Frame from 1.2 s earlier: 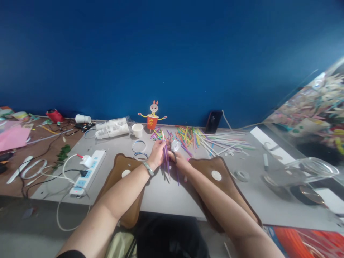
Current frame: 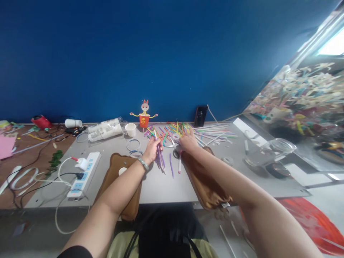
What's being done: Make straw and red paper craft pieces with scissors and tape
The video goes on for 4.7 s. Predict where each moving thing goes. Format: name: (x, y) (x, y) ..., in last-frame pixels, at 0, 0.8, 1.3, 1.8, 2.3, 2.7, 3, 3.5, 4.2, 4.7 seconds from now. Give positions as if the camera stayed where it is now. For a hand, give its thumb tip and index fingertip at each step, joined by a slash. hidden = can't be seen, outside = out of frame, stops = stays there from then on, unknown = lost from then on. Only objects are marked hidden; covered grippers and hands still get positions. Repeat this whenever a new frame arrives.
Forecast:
bundle of purple and pink straws: (160, 153) (161, 156) (163, 151) (168, 147) (160, 155) (159, 157) (159, 156) (157, 150) stops
left hand: (161, 138)/(158, 140) (163, 138)/(161, 143) (166, 135)/(165, 140) (169, 134)/(171, 135) (161, 140)/(164, 141) (161, 142)/(162, 143) (162, 139)/(162, 142) (164, 157)/(162, 157) (161, 159)/(158, 159) (162, 158)/(159, 158)
right hand: (181, 143)/(181, 146) (171, 167)/(171, 167) (163, 162)/(165, 164) (164, 160)/(165, 162) (162, 164)/(157, 169) (161, 169)/(153, 170) (159, 171)/(153, 170) (159, 167)/(157, 168) (156, 167)/(158, 167) (156, 168)/(157, 169)

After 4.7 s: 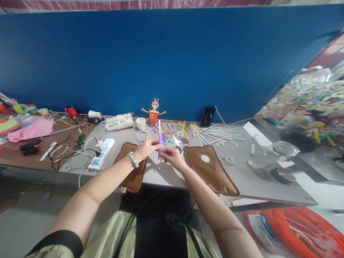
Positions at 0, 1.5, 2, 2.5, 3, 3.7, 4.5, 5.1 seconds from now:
bundle of purple and pink straws: (160, 140) (158, 147) (157, 145) (160, 142) (160, 142) (135, 129) (126, 137) (122, 138)
left hand: (165, 145)/(163, 147) (160, 136)/(160, 140) (159, 132)/(160, 135) (162, 129)/(162, 132) (163, 131)/(164, 133) (138, 131)/(140, 128) (127, 142)/(126, 134) (147, 152)/(148, 147)
right hand: (159, 153)/(161, 155) (158, 160)/(160, 160) (157, 157)/(158, 157) (157, 151)/(157, 152) (158, 147)/(157, 152) (155, 160)/(155, 161) (157, 173)/(153, 173) (187, 176)/(184, 175)

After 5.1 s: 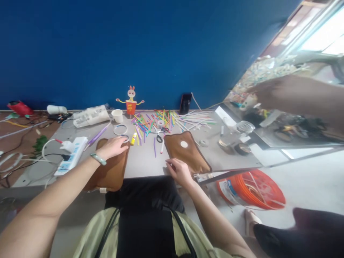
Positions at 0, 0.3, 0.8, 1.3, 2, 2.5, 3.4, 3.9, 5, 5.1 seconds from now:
bundle of purple and pink straws: (98, 134) (98, 134) (98, 134) (106, 128) (108, 129) (102, 130) (130, 129) (134, 131) (135, 122) (135, 121)
left hand: (127, 146)/(129, 141) (127, 143)/(130, 143) (130, 143)/(131, 146) (109, 133)/(109, 132) (104, 133)/(105, 133) (100, 133)/(103, 131) (133, 121)/(131, 121) (138, 128)/(137, 126) stops
right hand: (168, 164)/(166, 163) (174, 164)/(172, 163) (169, 163)/(169, 161) (155, 135)/(151, 124) (136, 105)/(135, 96) (134, 104)/(133, 98) unknown

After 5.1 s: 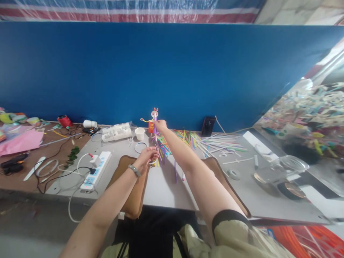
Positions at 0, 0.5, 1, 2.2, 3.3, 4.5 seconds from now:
bundle of purple and pink straws: (156, 142) (158, 135) (158, 132) (158, 177) stops
pink and white marker: (183, 176) (183, 176) hidden hidden (159, 118) (157, 114)
left hand: (158, 152)/(156, 148) (157, 151)/(155, 149) (154, 171)/(155, 166) (143, 188)/(143, 178) (151, 158)/(152, 160) (150, 159)/(151, 161)
right hand: (154, 122)/(154, 125) (154, 123)/(155, 127) (153, 119)/(154, 119) (177, 170)/(178, 169) (159, 125)/(161, 126) (157, 118)/(159, 119)

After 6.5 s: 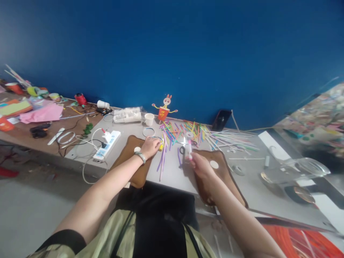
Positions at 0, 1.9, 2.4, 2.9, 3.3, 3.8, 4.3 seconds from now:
pink and white marker: (190, 150) (173, 164) stops

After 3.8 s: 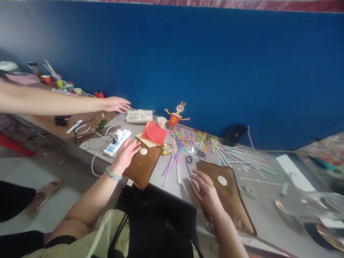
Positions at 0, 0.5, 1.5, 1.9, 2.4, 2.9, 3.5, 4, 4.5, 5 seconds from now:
red paper sheet: (155, 133) (155, 133) (158, 131) (157, 131) (166, 134) (195, 158) (191, 165) (192, 177) (201, 174) (200, 174)
stack of colored paper: (149, 138) (149, 138) (149, 138) (149, 138) (149, 138) (149, 138) (151, 131) (153, 136) stops
left hand: (135, 141)/(134, 137) (165, 148)/(164, 141) (153, 137)/(153, 136) (154, 134)/(153, 136) (167, 142)/(167, 145) (168, 157)/(168, 155) (160, 144)/(154, 136) (177, 112)/(175, 111) (183, 110)/(180, 110) (180, 109)/(179, 107)
right hand: (193, 183)/(190, 178) (191, 179)/(187, 176) (182, 177)/(179, 177) (184, 180)/(182, 179) (180, 170)/(179, 165) (196, 161)/(193, 160) (193, 165)/(191, 166) (195, 177)/(193, 180) (201, 177)/(197, 179) (201, 178)/(196, 180)

